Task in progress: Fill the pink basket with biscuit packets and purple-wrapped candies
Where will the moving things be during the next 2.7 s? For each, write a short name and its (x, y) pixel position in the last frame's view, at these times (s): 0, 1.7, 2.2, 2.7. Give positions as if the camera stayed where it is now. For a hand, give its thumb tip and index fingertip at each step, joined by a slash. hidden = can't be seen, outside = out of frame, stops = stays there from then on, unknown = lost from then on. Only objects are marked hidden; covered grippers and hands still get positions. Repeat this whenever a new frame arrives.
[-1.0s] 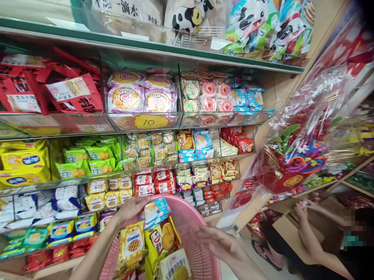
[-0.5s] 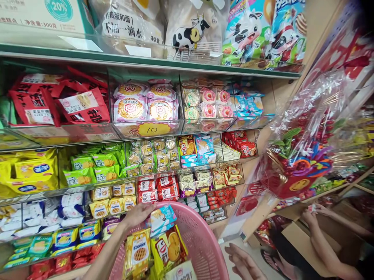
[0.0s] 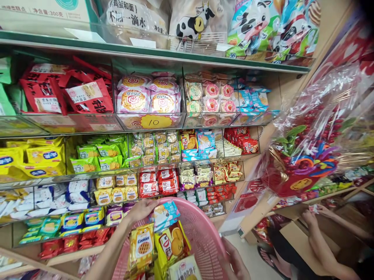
pink plastic basket: (171, 249) (151, 272) (151, 266) hidden
right hand: (223, 251)/(222, 240) (166, 212)/(169, 202) (159, 208)/(163, 202) (171, 179)/(163, 172)

